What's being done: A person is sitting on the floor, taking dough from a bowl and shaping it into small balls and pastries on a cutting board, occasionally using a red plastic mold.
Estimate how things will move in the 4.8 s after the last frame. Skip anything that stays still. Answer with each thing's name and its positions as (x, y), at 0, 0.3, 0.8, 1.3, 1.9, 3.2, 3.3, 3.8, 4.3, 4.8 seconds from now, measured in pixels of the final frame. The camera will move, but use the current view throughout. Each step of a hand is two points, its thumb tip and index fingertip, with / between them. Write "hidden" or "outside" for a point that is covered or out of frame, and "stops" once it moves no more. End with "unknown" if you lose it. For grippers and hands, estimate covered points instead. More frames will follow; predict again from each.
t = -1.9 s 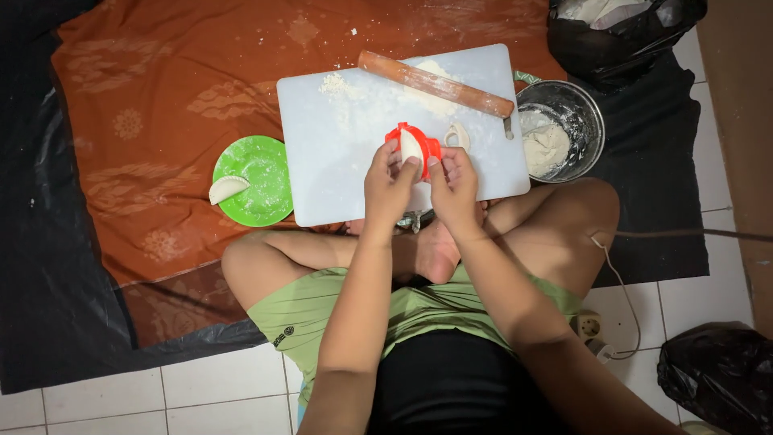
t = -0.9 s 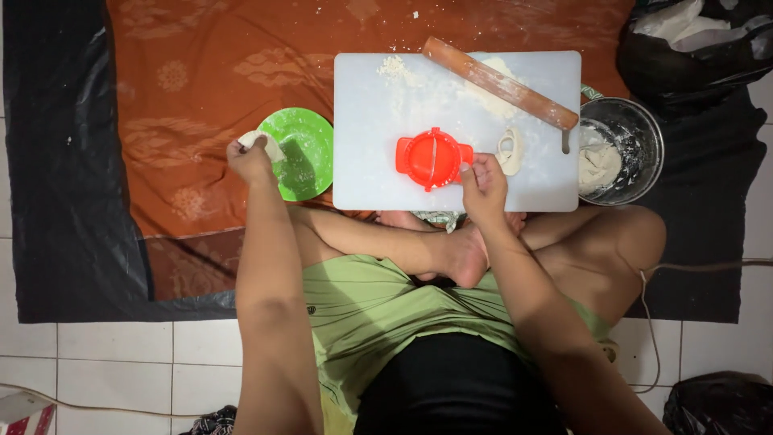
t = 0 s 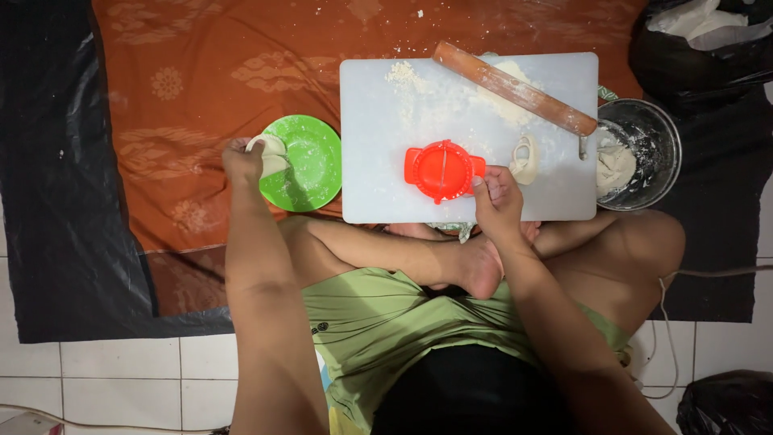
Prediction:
red plastic dumpling mold: (443, 169) (443, 171) (441, 172) (396, 129) (384, 104) stops
left hand: (260, 139)/(250, 142) (256, 144)/(254, 145) (304, 139)/(301, 131) (382, 134)/(368, 124) (509, 179)/(503, 147) (535, 161)/(526, 139) stops
right hand: (477, 177)/(479, 170) (477, 178)/(479, 171) (478, 178)/(478, 170) (538, 174)/(550, 150) (560, 173)/(578, 134) (601, 141)/(600, 125) (599, 133)/(615, 119) (600, 135)/(591, 130) (631, 132)/(651, 111) (601, 158)/(601, 137)

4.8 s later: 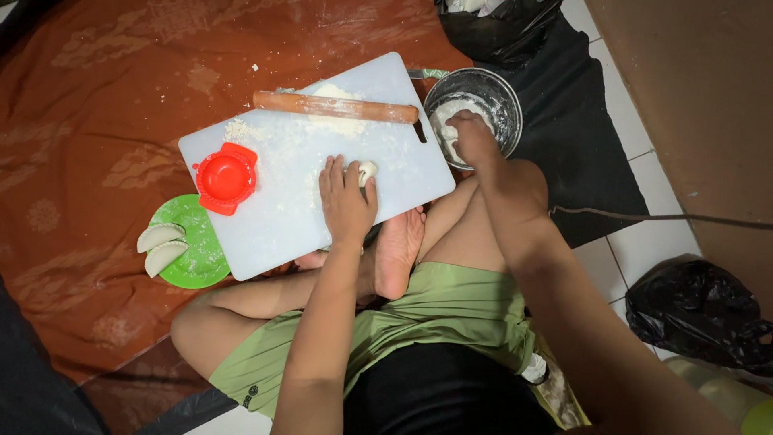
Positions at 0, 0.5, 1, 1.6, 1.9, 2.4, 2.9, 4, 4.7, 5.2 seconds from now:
right hand: (454, 144)/(446, 126) (462, 136)/(461, 118) (466, 135)/(467, 132) (459, 144)/(462, 132) (459, 134)/(460, 125) (464, 138)/(457, 133) (455, 131)/(459, 121) (470, 141)/(478, 136) (471, 130)/(456, 120) (461, 123)/(461, 118)

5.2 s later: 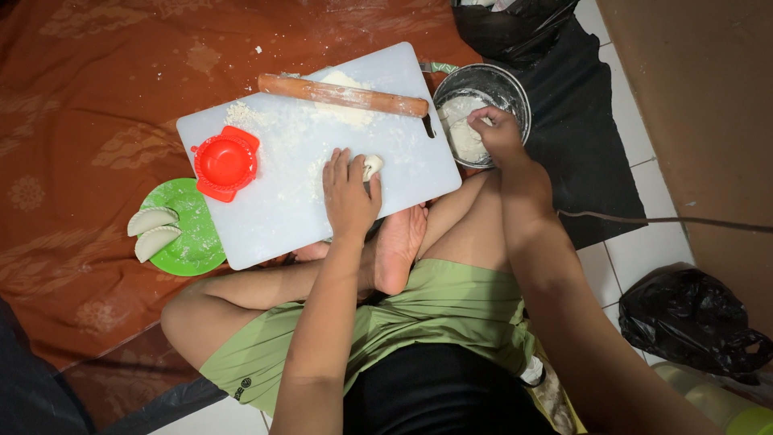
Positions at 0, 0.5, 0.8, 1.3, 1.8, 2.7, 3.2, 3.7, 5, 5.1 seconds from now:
small lump of dough trimmings: (372, 164) (363, 161) (324, 154) (335, 187) (337, 194) (325, 187) (339, 195) (344, 193) (315, 172) (309, 172)
small piece of white dough: (484, 122) (483, 115) (419, 135) hidden hidden (377, 171) hidden hidden hidden hidden
left hand: (377, 174)/(363, 158) (364, 169)/(355, 157) (325, 161)/(310, 145) (310, 173)/(332, 169) (310, 167)/(336, 181) (319, 178)/(318, 172) (342, 187)/(339, 183) (343, 194)/(337, 183) (325, 178)/(305, 156) (320, 176)/(298, 159)
right hand: (468, 121)/(468, 115) (473, 115)/(483, 91) (417, 149)/(423, 108) (338, 212)/(333, 199) (340, 212)/(333, 195) (374, 174)/(381, 160) (349, 212)/(345, 181) (352, 195)/(349, 176) (467, 141)/(470, 136) (469, 134)/(475, 126)

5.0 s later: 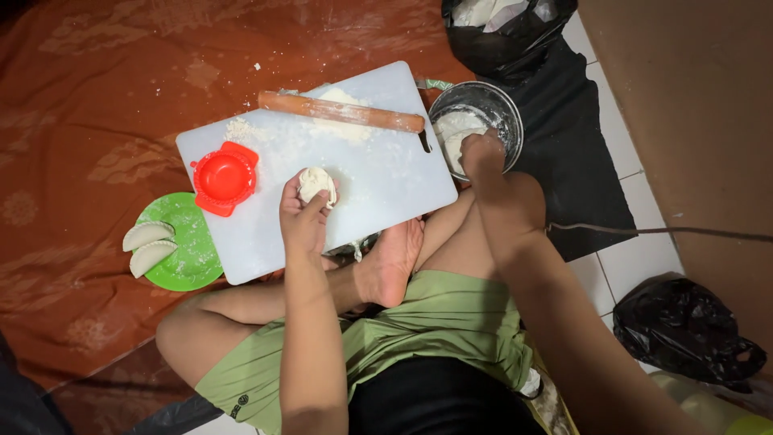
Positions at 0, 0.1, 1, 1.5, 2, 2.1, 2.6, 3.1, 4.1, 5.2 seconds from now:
small lump of dough trimmings: (316, 186) (311, 187) (331, 190) (326, 193) (322, 192) (322, 195) (329, 201) (335, 212) (352, 218) (339, 218)
left hand: (326, 193)/(307, 171) (321, 190)/(299, 174) (333, 196)/(320, 178) (327, 196)/(316, 177) (322, 196)/(308, 177) (324, 197)/(310, 179) (328, 203)/(321, 186) (336, 208)/(328, 196) (342, 213)/(347, 206) (346, 219)/(339, 209)
right hand: (465, 153)/(468, 149) (467, 146)/(472, 139) (444, 121)/(445, 114) (467, 125)/(472, 113) (469, 150)/(481, 143) (471, 153)/(477, 152) (472, 135)/(479, 128) (348, 233)/(342, 193) (363, 214)/(357, 202) (366, 213)/(360, 206)

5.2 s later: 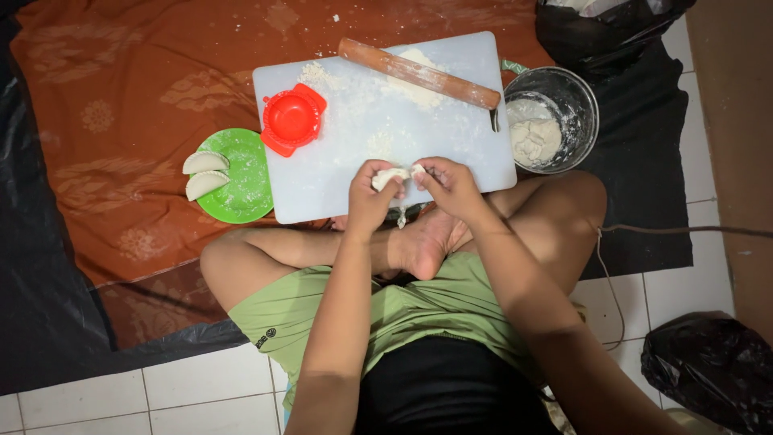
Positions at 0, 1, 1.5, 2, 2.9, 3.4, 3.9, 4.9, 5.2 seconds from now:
small lump of dough trimmings: (391, 178) (387, 185) (373, 177) (386, 166) (411, 146) (391, 143) (369, 159) (385, 175) (362, 162)
left hand: (397, 179)/(392, 169) (388, 177)/(394, 172) (342, 142)/(372, 172) (369, 151)/(387, 148) (426, 158)/(397, 126) (403, 144)/(381, 123) (359, 155)/(367, 145) (372, 144)/(383, 159) (330, 133)/(360, 137)
right hand: (419, 177)/(415, 169) (538, 139)/(537, 144) (404, 173)/(395, 152) (439, 130)/(426, 170) (551, 124)/(549, 123) (542, 141)/(542, 136) (549, 133)/(553, 127) (553, 141)/(552, 145) (545, 126)/(534, 120)

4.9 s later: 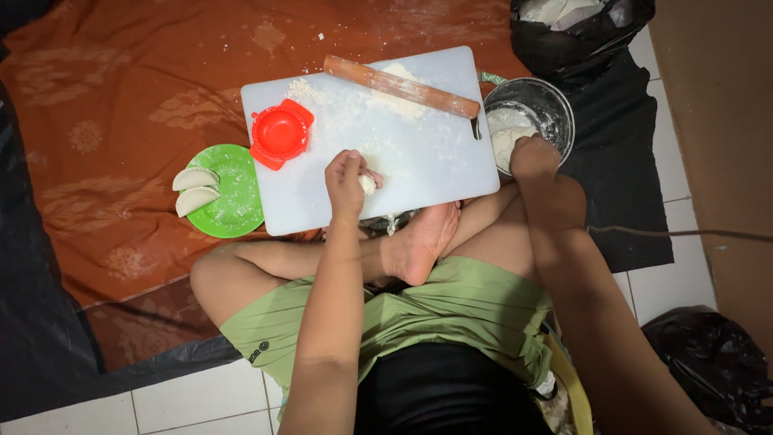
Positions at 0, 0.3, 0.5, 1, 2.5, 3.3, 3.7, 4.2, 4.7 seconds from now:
small lump of dough trimmings: (366, 184) (342, 172) (364, 172) (366, 157) (335, 152) (431, 148) (385, 146) (354, 157) (365, 157)
left hand: (352, 154)/(363, 169) (311, 145)/(340, 147) (345, 148)/(364, 156) (379, 140)/(382, 146) (340, 135)/(351, 142) (382, 123)/(376, 134) (388, 136)/(387, 134) (343, 130)/(356, 146) (360, 142)/(368, 144)
right hand: (526, 148)/(526, 152) (513, 133)/(503, 128) (409, 169)/(406, 161) (386, 189)/(392, 161) (384, 141)/(363, 126) (414, 124)/(420, 160) (404, 140)/(395, 122) (402, 164)/(387, 157) (392, 169)/(381, 170)

